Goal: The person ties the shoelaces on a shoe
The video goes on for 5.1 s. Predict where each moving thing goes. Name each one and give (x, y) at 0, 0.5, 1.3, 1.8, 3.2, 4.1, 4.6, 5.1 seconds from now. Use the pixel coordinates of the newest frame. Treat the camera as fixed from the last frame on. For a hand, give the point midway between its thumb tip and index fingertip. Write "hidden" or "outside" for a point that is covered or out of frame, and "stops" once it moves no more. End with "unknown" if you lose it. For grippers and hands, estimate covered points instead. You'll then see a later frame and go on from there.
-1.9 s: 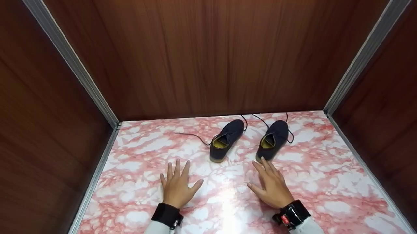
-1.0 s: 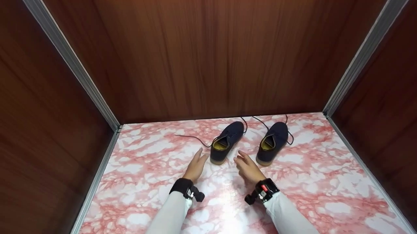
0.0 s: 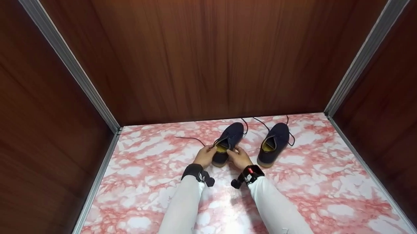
navy shoe with yellow lining: (228, 143) (220, 150) (220, 170) (219, 178) stops
dark shoelace: (229, 138) (221, 143) (221, 163) (220, 170) stops
left hand: (218, 144) (218, 154) (221, 176) (221, 185) (210, 179) (209, 180) (206, 178) (207, 167)
right hand: (233, 145) (230, 152) (234, 173) (232, 181) (238, 159) (235, 164) (237, 163) (241, 150)

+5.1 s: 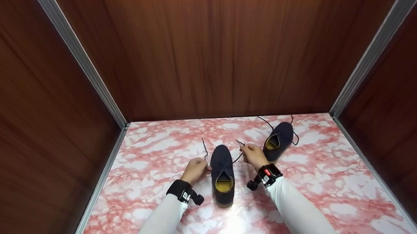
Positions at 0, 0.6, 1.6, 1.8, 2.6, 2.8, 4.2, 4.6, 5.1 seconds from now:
dark shoelace: (223, 166) (226, 165) (231, 164) (230, 164) (226, 163) (226, 163) (228, 163) (228, 162) (228, 159)
left hand: (211, 162) (220, 141) (225, 158) (228, 161) (228, 160) (228, 159) (230, 159) (230, 159) (228, 157)
right hand: (244, 147) (251, 137) (254, 141) (246, 137) (243, 136) (247, 140) (242, 163) (246, 169) (246, 165)

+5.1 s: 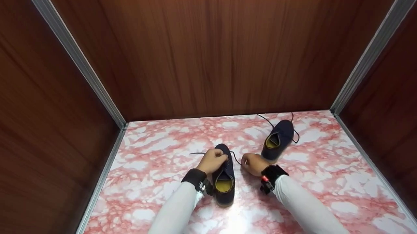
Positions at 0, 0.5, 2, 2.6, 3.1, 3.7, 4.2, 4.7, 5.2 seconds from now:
dark shoelace: (228, 159) (227, 156) (226, 157) (225, 158) (224, 162) (222, 164) stops
left hand: (227, 156) (228, 151) (222, 147) (223, 149) (223, 150) (222, 153) (221, 156) stops
right hand: (246, 164) (249, 157) (247, 152) (241, 153) (233, 162) (229, 165) (230, 162) (242, 159) (243, 159)

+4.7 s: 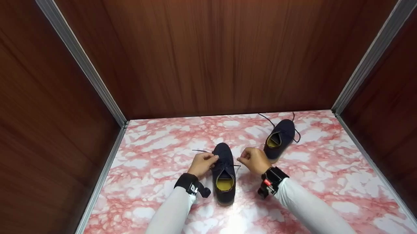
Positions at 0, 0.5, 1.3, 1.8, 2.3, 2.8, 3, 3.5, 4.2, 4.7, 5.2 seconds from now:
left hand: (220, 156) (221, 156) (222, 155) (223, 154) (224, 150) (221, 145) (218, 142) (218, 142) (212, 147) (205, 154) (206, 162)
right hand: (243, 158) (244, 158) (238, 163) (244, 143) (249, 139) (241, 141) (242, 140) (245, 138) (255, 138) (258, 144) (260, 149)

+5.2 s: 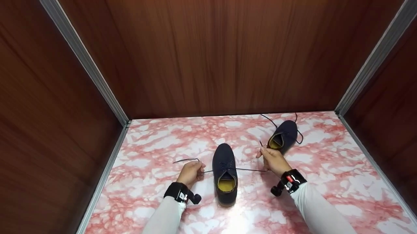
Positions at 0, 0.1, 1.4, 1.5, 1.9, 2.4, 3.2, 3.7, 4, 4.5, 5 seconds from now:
dark shoelace: (226, 168) (226, 169) (226, 168) (226, 168) (226, 167) (226, 166) (226, 164) (222, 161) (221, 163) stops
left hand: (208, 162) (208, 164) (211, 163) (212, 163) (214, 163) (216, 160) (221, 160) stops
right hand: (262, 151) (261, 152) (257, 153) (257, 153) (259, 153) (258, 153) (235, 135) (233, 146) (229, 157) (223, 165) (224, 167)

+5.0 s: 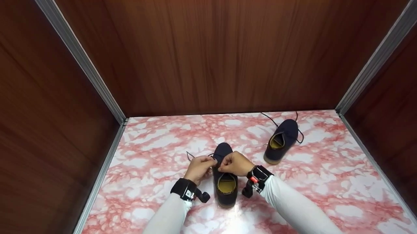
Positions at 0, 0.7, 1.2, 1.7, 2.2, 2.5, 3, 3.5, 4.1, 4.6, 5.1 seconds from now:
dark shoelace: (218, 163) (217, 163) (217, 163) (217, 163) (218, 163) (219, 164) (218, 163) (226, 166) (224, 163) stops
left hand: (219, 159) (204, 155) (209, 155) (207, 156) (207, 159) (208, 161) (207, 155) (223, 164) (219, 156) (227, 155) (226, 155)
right hand: (224, 168) (229, 164) (227, 162) (228, 159) (232, 156) stops

